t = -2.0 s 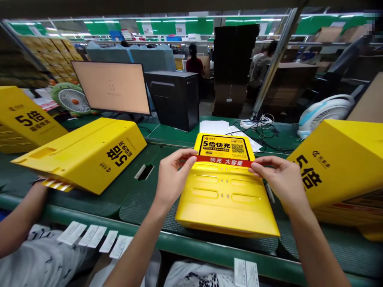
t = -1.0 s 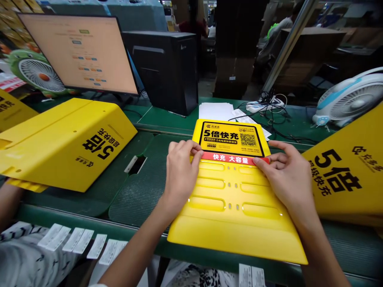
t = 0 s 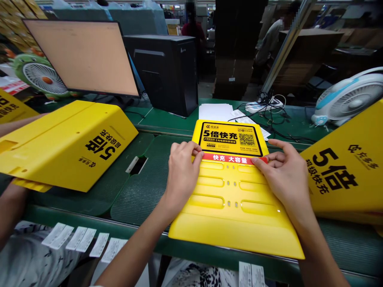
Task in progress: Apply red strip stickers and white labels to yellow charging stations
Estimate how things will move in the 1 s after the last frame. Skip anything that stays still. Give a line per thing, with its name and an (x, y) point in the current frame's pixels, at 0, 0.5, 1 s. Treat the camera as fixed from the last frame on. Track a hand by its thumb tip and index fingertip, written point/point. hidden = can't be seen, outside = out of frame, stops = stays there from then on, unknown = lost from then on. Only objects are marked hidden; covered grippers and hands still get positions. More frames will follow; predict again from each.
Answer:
left hand: (200, 152)/(202, 155) (200, 152)/(201, 154) (196, 152)/(192, 152)
right hand: (253, 158)/(267, 141) (253, 159)/(267, 142) (261, 157)/(274, 142)

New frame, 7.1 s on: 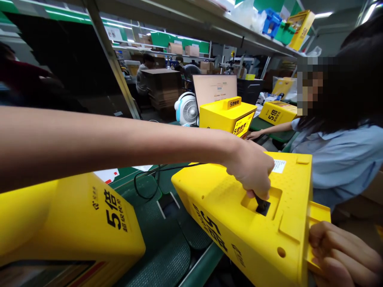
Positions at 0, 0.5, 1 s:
black power cord: (261, 203) (237, 178) (218, 158)

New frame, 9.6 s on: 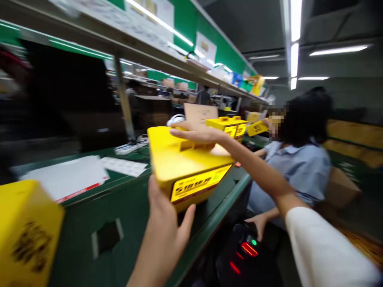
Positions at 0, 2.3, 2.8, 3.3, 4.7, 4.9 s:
red strip sticker: (200, 194) (193, 172) (193, 172) (193, 172) hidden hidden
yellow charging station: (27, 235) hidden hidden outside hidden hidden
right hand: (165, 136)/(166, 133) (106, 199)/(112, 194) outside outside outside outside

